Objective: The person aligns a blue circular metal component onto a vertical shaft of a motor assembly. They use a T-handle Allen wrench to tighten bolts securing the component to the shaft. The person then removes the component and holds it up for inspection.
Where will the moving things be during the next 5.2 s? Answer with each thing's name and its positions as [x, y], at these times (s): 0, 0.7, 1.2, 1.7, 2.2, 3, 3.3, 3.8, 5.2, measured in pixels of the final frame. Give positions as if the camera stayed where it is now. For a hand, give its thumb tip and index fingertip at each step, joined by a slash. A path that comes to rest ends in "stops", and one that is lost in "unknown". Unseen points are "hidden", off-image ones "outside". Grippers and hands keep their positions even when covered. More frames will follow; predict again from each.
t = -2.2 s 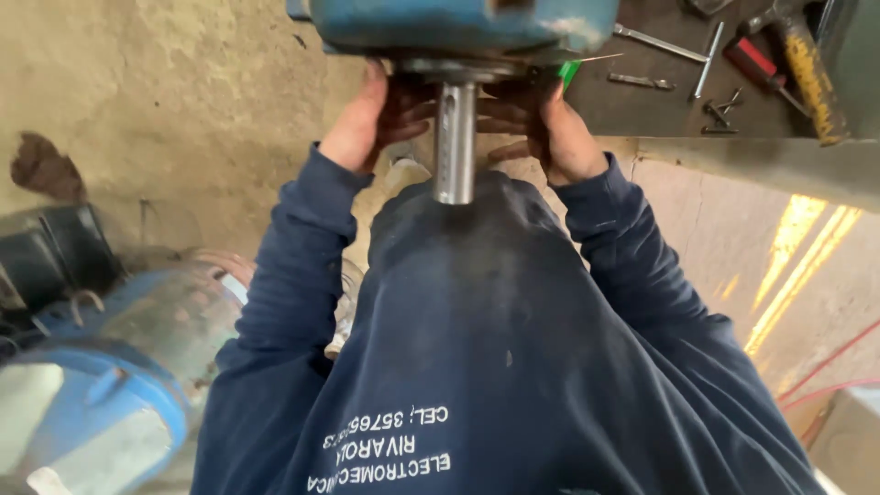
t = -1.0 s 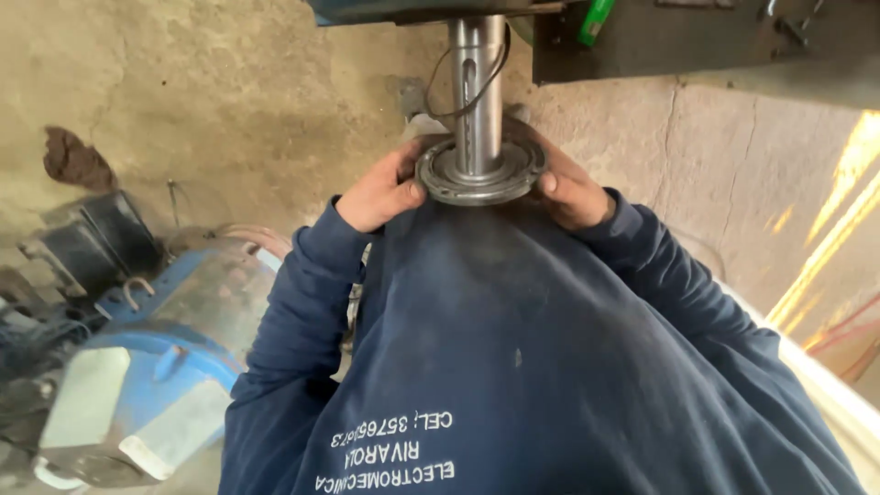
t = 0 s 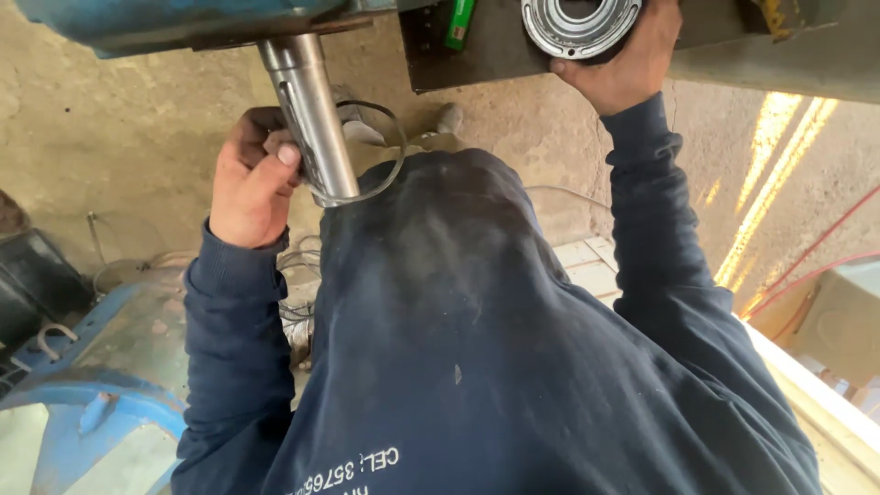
silver metal bearing cap: [580, 8] [546, 14] [546, 14] [546, 14] [546, 14] [546, 14] [546, 14] [546, 14] hidden
thin dark ring washer: [352, 151] [522, 93] outside hidden hidden hidden hidden hidden hidden
blue circular motor end cover: [199, 19] [199, 19] [199, 19] [228, 25] [112, 4] outside outside [115, 2] [313, 77]
left hand: [283, 150]/[286, 123] [473, 106]/[452, 63] [195, 110]/[176, 79] [214, 90]/[150, 16] [151, 79]/[131, 18] [83, 57]/[137, 36] [82, 74]/[132, 42] [89, 61]/[143, 42] [201, 75]/[232, 98]
right hand: [561, 68]/outside [553, 59]/[555, 61] [523, 37]/outside [460, 54]/outside [415, 34]/outside outside outside [433, 2]/outside [473, 79]/[478, 85]

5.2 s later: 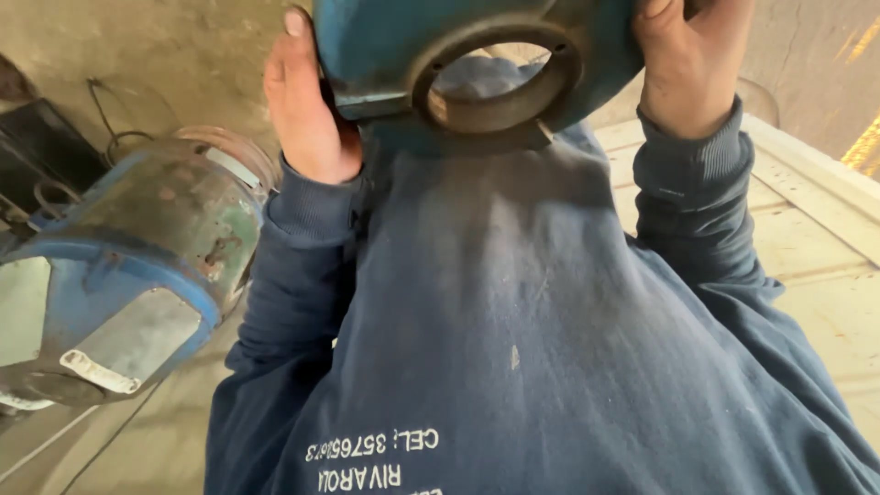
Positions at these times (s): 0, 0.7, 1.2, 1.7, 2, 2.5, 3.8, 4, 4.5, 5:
blue circular motor end cover: [484, 62] [470, 63] [439, 72] [433, 73] [431, 70] [435, 65] [449, 68] [454, 70] [430, 101] [257, 124]
left hand: [289, 25]/[326, 50] [331, 25]/[351, 5] [291, 26]/[324, 3] [346, 71]/[315, 8] [342, 69]/[310, 10] [296, 33]/[318, 2] [294, 24]/outside [298, 26]/[335, 0] [279, 88]/[307, 55] [178, 159]/[189, 123]

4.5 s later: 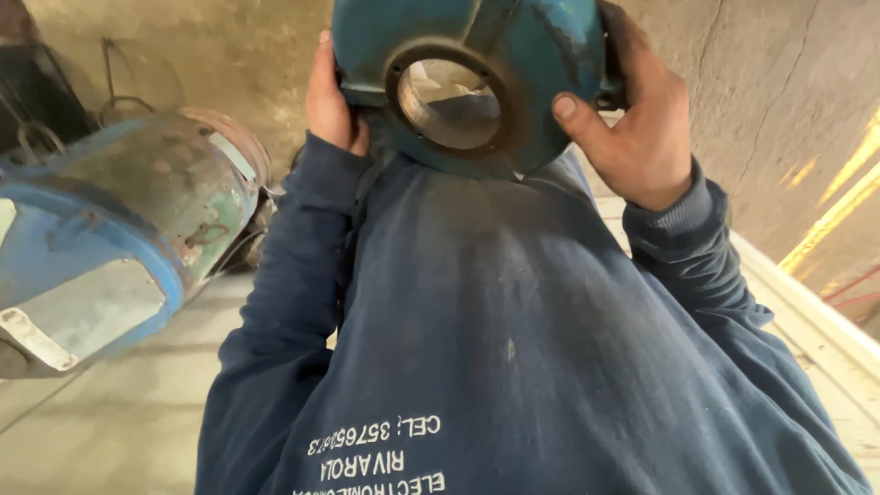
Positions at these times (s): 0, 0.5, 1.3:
blue circular motor end cover: [462, 80] [291, 61] outside
left hand: [319, 39]/[354, 19] [190, 81]/[213, 51] outside
right hand: [555, 101]/[602, 7] [341, 68]/outside outside

